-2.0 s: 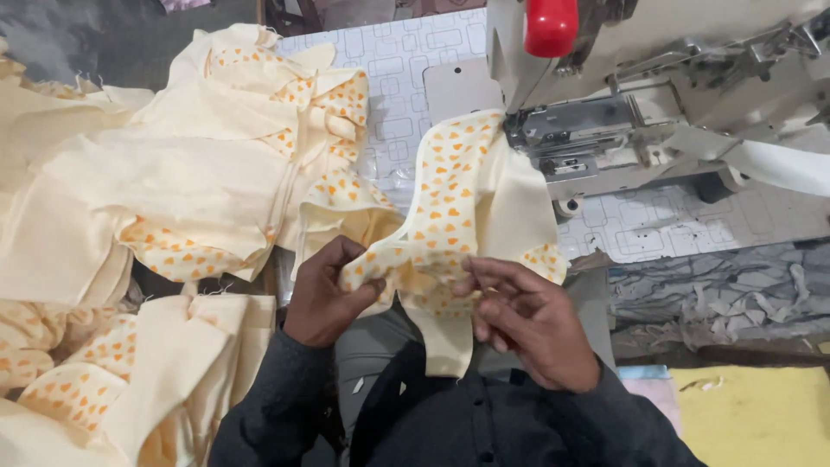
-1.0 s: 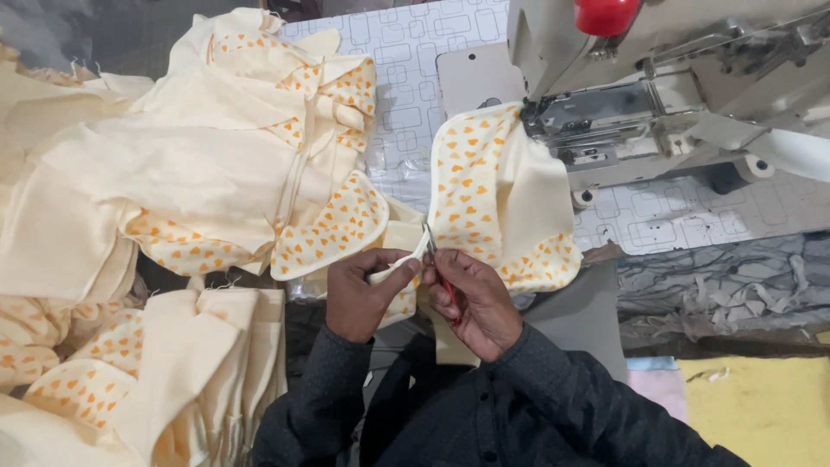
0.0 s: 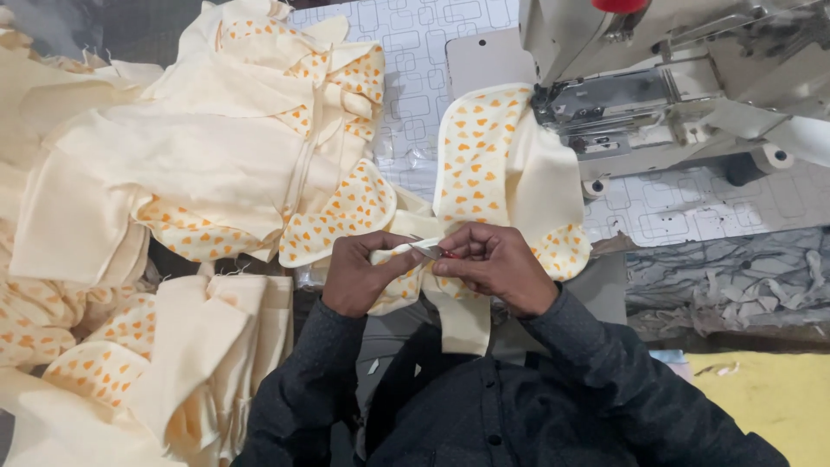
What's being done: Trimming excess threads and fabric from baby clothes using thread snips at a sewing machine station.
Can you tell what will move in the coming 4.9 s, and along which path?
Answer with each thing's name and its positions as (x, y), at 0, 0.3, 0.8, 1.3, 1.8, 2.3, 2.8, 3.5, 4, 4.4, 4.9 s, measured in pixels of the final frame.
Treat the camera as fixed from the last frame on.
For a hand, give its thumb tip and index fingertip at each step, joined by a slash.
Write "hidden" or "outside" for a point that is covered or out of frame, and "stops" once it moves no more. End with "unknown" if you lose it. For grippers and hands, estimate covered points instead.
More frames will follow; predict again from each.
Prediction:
red-handled thread snips: (431, 250) (442, 240) (421, 209) (326, 203) (336, 142) outside (364, 348) (624, 264) (603, 232) (587, 207) (587, 220)
cream baby garment with orange hearts: (361, 233) (352, 234) (144, 283) (237, 303) (60, 398) outside outside (286, 310) stops
cream baby garment with orange hearts: (512, 182) (512, 182) (512, 182) (512, 182) (512, 182) (512, 182) (512, 182) (473, 200) (473, 213) (453, 240) (448, 228)
left hand: (423, 252)/(418, 239) (418, 266)/(413, 251) (158, 302)/(138, 333) (254, 227)/(244, 269) (158, 327)/(144, 281) outside outside/(224, 434) (347, 249)/(329, 199) (426, 314)/(439, 310) (370, 380)/(392, 369) (380, 357)/(391, 336)
right hand: (437, 268)/(442, 248) (451, 256)/(451, 239) (383, 220)/(407, 237) (295, 227)/(332, 199) (335, 193)/(316, 185) outside (301, 428)/(287, 432) (586, 248)/(586, 237) (581, 208)/(582, 193) (538, 214)/(538, 193) (540, 228)/(538, 209)

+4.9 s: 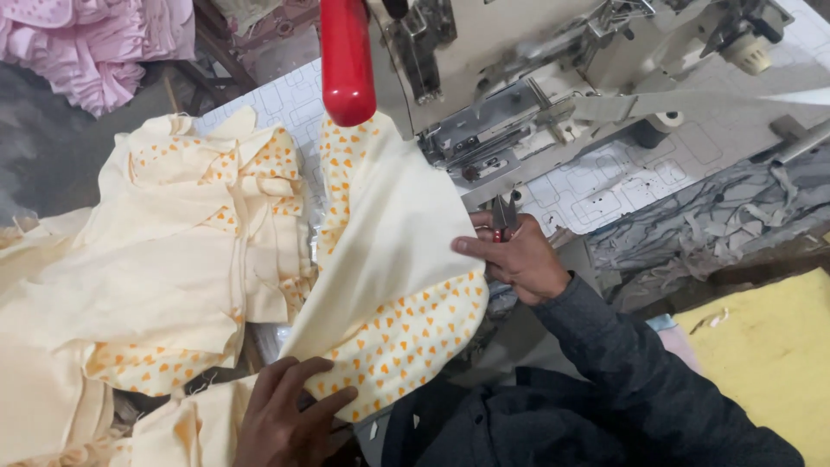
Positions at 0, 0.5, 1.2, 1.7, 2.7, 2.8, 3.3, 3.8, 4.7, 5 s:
red-handled thread snips: (503, 222) (508, 217) (518, 212) (468, 242) (504, 195) (493, 185) (547, 257) (535, 245) (515, 222) (538, 199)
cream baby garment with orange hearts: (389, 266) (385, 249) (373, 224) (370, 219) (387, 193) (385, 193) (387, 210) (373, 262) (419, 266) (444, 234)
left hand: (349, 417)/(349, 394) (312, 355)/(342, 349) (312, 303)/(329, 301) (329, 304)/(347, 304) (459, 235)/(461, 227) (461, 261)/(450, 246) (394, 292)/(396, 290) (455, 376)/(434, 379) (448, 249)/(446, 176) (429, 222)/(409, 186)
right hand: (461, 244)/(458, 224) (469, 238)/(462, 222) (469, 228)/(470, 215) (432, 235)/(441, 246) (452, 192)/(491, 196) (450, 185)/(486, 187) (516, 258)/(501, 248) (453, 269)/(442, 262) (481, 233)/(472, 241) (494, 225)/(496, 220)

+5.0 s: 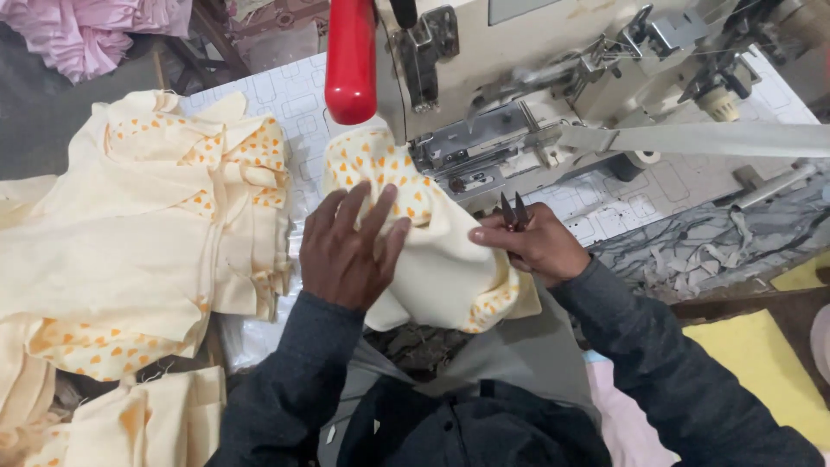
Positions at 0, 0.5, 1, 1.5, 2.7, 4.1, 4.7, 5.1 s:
red-handled thread snips: (515, 217) (484, 218) (488, 242) (527, 251) (449, 256) (434, 277) (397, 318) (365, 305)
cream baby garment with orange hearts: (421, 240) (383, 239) (387, 243) (395, 248) (376, 196) (351, 156) (331, 141) (331, 141)
cream baby garment with orange hearts: (117, 240) (117, 240) (117, 240) (117, 240) (117, 240) (117, 240) (115, 237) (43, 326)
left hand: (408, 227)/(392, 189) (361, 117)/(344, 133) (364, 253)/(405, 245) (380, 276)/(375, 250) (414, 233)/(429, 192) (367, 166)/(372, 123) (131, 212)/(129, 209) (289, 299)/(296, 295)
right hand: (471, 237)/(473, 233) (446, 222)/(443, 211) (447, 246)/(460, 249) (476, 265)/(479, 255) (399, 249)/(409, 270) (406, 277)/(398, 288) (375, 324)/(359, 298) (301, 341)/(314, 244)

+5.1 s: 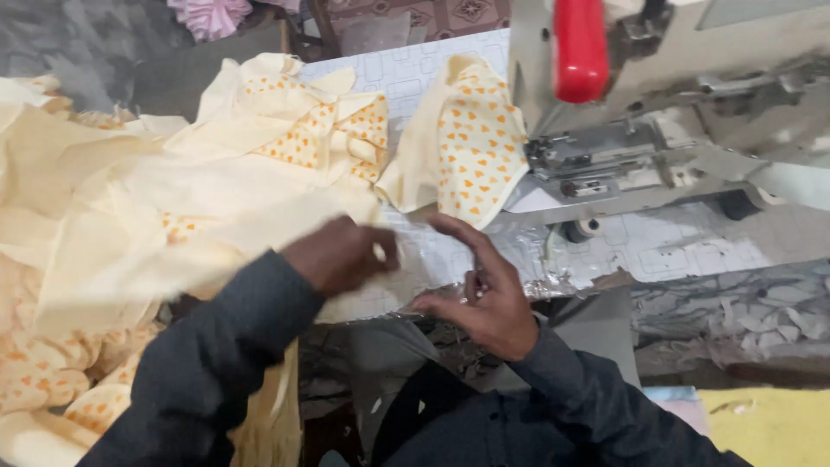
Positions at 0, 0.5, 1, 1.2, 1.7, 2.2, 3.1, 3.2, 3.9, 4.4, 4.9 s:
red-handled thread snips: (477, 283) (579, 288) (596, 233) (605, 234) (593, 220) (520, 274) (587, 236) (593, 236) (625, 260) (480, 276) (463, 300)
cream baby garment with orange hearts: (460, 143) (460, 143) (460, 143) (460, 143) (460, 143) (460, 143) (460, 143) (460, 143) (400, 260) (405, 276) (406, 263)
cream baby garment with orange hearts: (220, 240) (514, 333) (533, 218) (541, 220) (512, 206) (518, 196) (519, 215) (522, 214) (507, 214) stops
left hand: (385, 265)/(391, 263) (484, 232)/(486, 231) (520, 169)/(515, 172) (534, 191)/(534, 171) (512, 149)/(516, 128) (527, 236)/(558, 192) (530, 250)/(551, 179) (482, 175)/(501, 133) (394, 281)/(380, 213) (420, 264)/(408, 229) (420, 264)/(414, 251)
right hand: (413, 302)/(440, 218) (529, 321)/(533, 296) (552, 223)/(553, 221) (558, 226)/(558, 224) (552, 204)/(554, 208) (476, 256)/(479, 270) (545, 226)/(548, 219) (550, 224)/(557, 218) (593, 251)/(608, 233) (451, 284)/(436, 261) (460, 288)/(438, 273)

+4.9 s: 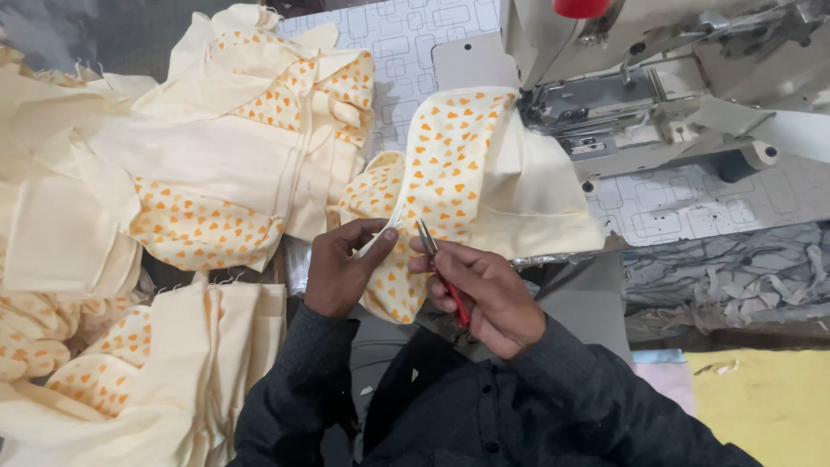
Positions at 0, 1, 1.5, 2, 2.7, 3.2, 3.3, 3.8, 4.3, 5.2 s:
red-handled thread snips: (442, 271) (433, 266) (421, 262) (420, 259) (444, 232) (423, 233) (422, 234) (417, 234) (409, 140) (296, 169)
cream baby garment with orange hearts: (383, 233) (375, 219) (368, 226) (368, 227) (363, 247) (374, 245) (373, 247) (370, 244) (202, 134) (250, 263)
left hand: (398, 235)/(393, 222) (405, 241)/(399, 231) (403, 244)/(405, 236) (400, 247)/(404, 240) (393, 248)/(387, 229) (401, 242)/(398, 224) (405, 243)/(401, 227) (404, 241)/(401, 225) (222, 210)/(212, 195) (259, 279)/(202, 277)
right hand: (439, 258)/(416, 243) (428, 241)/(412, 252) (421, 246)/(414, 255) (419, 249)/(415, 254) (434, 250)/(443, 225) (417, 252)/(421, 223) (416, 252)/(420, 224) (418, 249)/(421, 226) (418, 138)/(389, 121) (299, 173)/(292, 158)

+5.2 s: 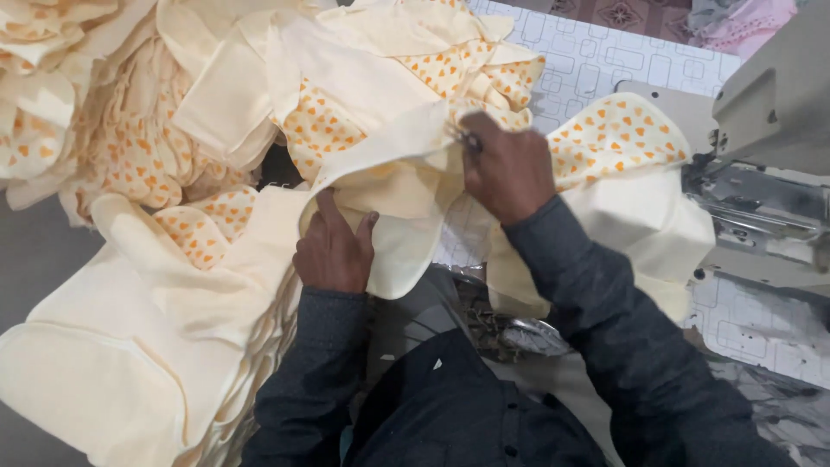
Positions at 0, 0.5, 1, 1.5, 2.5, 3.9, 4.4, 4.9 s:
red-handled thread snips: (464, 137) (424, 71) hidden hidden hidden (704, 281) (703, 294) (718, 288)
cream baby garment with orange hearts: (396, 201) (387, 163) (397, 155) (322, 202) (145, 312) (459, 224) stops
cream baby garment with orange hearts: (622, 208) (622, 208) (622, 208) (622, 208) (622, 208) (614, 263) (621, 243) (642, 219)
left hand: (372, 218)/(328, 192) (352, 147)/(305, 155) (315, 187)/(287, 124) unknown
right hand: (465, 142)/(465, 126) (403, 100)/(414, 57) (402, 44)/(388, 34) unknown

